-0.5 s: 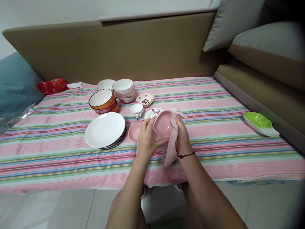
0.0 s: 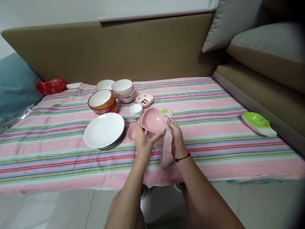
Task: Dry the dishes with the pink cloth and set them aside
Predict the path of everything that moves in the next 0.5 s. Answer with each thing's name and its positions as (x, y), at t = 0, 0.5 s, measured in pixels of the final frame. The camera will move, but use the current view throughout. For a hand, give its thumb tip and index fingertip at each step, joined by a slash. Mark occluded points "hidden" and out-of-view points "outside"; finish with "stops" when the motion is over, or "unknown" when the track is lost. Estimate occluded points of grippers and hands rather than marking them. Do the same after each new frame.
right hand: (166, 118)/(164, 115) (173, 116)/(163, 115)

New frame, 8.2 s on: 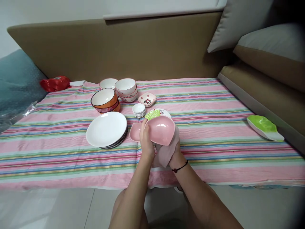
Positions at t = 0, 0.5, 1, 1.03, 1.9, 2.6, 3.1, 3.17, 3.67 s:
pink radish-shaped bowl with green leaf handle: (161, 130) (162, 132) (152, 126) (152, 126) (147, 123) (145, 125) (144, 126) (145, 126) (146, 125)
pink cloth: hidden hidden (165, 151) (165, 151) (162, 150) (154, 142) (151, 139) (151, 139) (151, 142)
left hand: (147, 125)/(147, 118) (149, 126)/(151, 119) (139, 124)/(139, 118) (140, 124)/(140, 118) (135, 124)/(135, 117) (137, 121)/(139, 118) (138, 121)/(139, 117) (141, 121)/(142, 118) (141, 121)/(144, 119)

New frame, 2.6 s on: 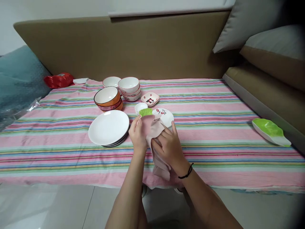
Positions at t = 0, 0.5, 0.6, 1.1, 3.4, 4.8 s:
pink radish-shaped bowl with green leaf handle: (148, 124) (147, 125) (148, 125) (149, 124) (167, 121) (176, 134)
pink cloth: (157, 141) (154, 138) (154, 138) (154, 141) (170, 146) hidden
left hand: (140, 120)/(142, 117) (141, 119)/(143, 116) (144, 120)/(146, 117) (145, 120)/(147, 118) (164, 134)/(168, 125) (170, 141)/(172, 138)
right hand: (152, 139)/(151, 137) (154, 143)/(149, 139) (154, 142)/(149, 136) (152, 145)/(149, 146) (167, 121)/(168, 124) unknown

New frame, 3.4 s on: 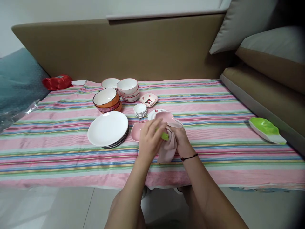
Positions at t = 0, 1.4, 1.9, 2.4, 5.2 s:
pink radish-shaped bowl with green leaf handle: (165, 122) (174, 134) (185, 145) (177, 138) hidden
pink cloth: (168, 146) hidden hidden (199, 157) (187, 149)
left hand: (162, 134)/(166, 125) (168, 141)/(170, 138) (175, 147)/(169, 144) (171, 142)/(168, 140) (174, 148)/(176, 144)

